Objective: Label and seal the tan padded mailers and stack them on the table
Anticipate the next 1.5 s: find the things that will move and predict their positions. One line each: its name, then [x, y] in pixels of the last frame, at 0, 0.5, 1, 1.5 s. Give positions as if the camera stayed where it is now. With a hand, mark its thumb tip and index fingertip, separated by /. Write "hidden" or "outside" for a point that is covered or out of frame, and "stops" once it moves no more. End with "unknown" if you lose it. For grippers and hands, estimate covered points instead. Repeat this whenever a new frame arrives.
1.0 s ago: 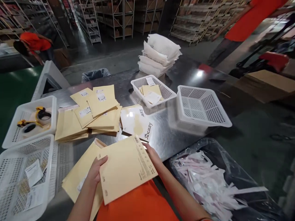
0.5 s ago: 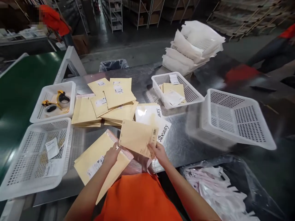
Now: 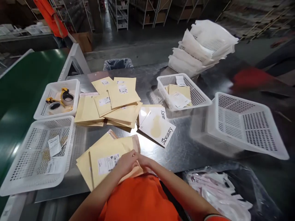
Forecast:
tan padded mailer: [113, 161] [108, 161] stops
pink adhesive backing strip: [159, 163] [165, 159] [160, 157] hidden
left hand: [134, 164]/[135, 162] [121, 172]/[124, 160] stops
right hand: [131, 160]/[133, 161] [141, 167]/[137, 162] [141, 152]/[141, 154] [140, 151]/[142, 154]

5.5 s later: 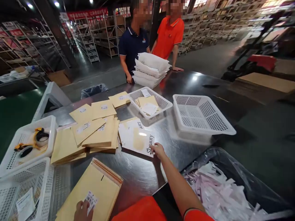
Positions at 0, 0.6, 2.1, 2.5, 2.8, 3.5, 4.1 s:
flat beauty product packet: [139, 139] [134, 176] hidden hidden hidden hidden hidden
tan padded mailer: [92, 195] [92, 195] [96, 192] [95, 198] [99, 195] [98, 197] [97, 199]
left hand: [89, 207]/[89, 207] [115, 178]/[117, 173] [120, 188]/[123, 183] [106, 205]/[104, 187] [105, 206]/[104, 187] [109, 206]/[110, 182] [110, 208]/[111, 183]
right hand: [149, 144]/[152, 145] [148, 164]/[150, 162] [111, 180]/[112, 182] [129, 189]/[124, 185] [135, 156]/[136, 158] [121, 180]/[123, 182] [111, 172]/[112, 172]

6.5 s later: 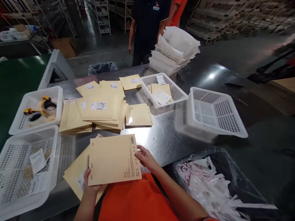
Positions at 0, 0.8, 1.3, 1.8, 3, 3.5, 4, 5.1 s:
flat beauty product packet: [114, 159] [129, 153] hidden hidden hidden hidden hidden hidden
flat beauty product packet: [139, 115] [139, 115] [139, 115] [139, 115] [139, 115] [139, 115] [139, 115] [134, 143]
tan padded mailer: [80, 173] [96, 167] [102, 166] [102, 164] [101, 168] [101, 166] [104, 111] [104, 111]
tan padded mailer: hidden [71, 175] [71, 175] [71, 175] [71, 175] [71, 175] [71, 175] [94, 167]
pink adhesive backing strips: hidden hidden hidden [152, 131] [130, 136] [126, 139] [119, 144] [152, 168]
right hand: [136, 150]/[133, 147] [134, 146]/[134, 147] [126, 161]/[125, 159] [160, 128]/[155, 129] [114, 149]/[114, 149] [121, 165]/[125, 167] [123, 123]/[124, 126] [144, 149]/[144, 146]

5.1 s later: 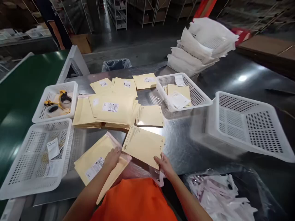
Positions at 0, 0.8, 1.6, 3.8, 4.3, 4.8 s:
tan padded mailer: [101, 166] [103, 160] [101, 159] [102, 163] stops
pink adhesive backing strips: [161, 177] hidden [170, 129] [118, 141] [154, 161] [144, 155]
left hand: [116, 159]/[120, 154] [123, 164]/[129, 155] [118, 172]/[120, 160] [115, 167]/[118, 156] [118, 161]/[120, 156] [123, 160]/[123, 155]
right hand: [154, 155]/[154, 151] [130, 159]/[129, 160] [167, 132]/[167, 134] [132, 136]/[141, 139] [129, 161]/[131, 160] [125, 158]/[126, 157]

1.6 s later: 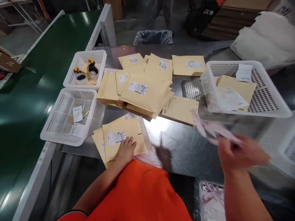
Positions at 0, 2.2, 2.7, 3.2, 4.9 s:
pink adhesive backing strips: [213, 130] [150, 126] [173, 155] [162, 146] [163, 151]
left hand: [131, 152]/[136, 143] [130, 147]/[134, 138] [134, 143]/[136, 139] [138, 143]/[138, 139] [139, 141]/[138, 143]
right hand: [208, 133]/[203, 135] [170, 126]/[180, 132] [145, 147]/[146, 146] [141, 143]/[141, 142] [141, 141]/[141, 145]

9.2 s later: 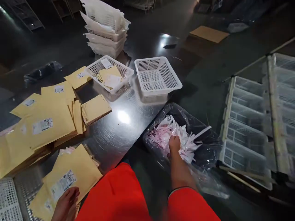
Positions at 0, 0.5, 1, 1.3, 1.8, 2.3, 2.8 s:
flat beauty product packet: [96, 109] [96, 109] [96, 109] [96, 109] [96, 108] [100, 123] [105, 143]
tan padded mailer: [73, 176] [74, 176] [77, 177] [70, 166] [47, 120] stops
tan padded mailer: [44, 203] [44, 203] [44, 203] [44, 203] [44, 203] [64, 186] [63, 189]
left hand: [74, 187]/[75, 189] [73, 186]/[75, 191] [60, 192]/[61, 191] [46, 194]/[53, 185] [69, 186]/[73, 184] [79, 179]/[84, 173] [89, 170]/[95, 165]
right hand: [172, 136]/[172, 137] [178, 130]/[177, 128] [94, 163]/[95, 161] [74, 156]/[76, 147] [91, 111]/[95, 106] unknown

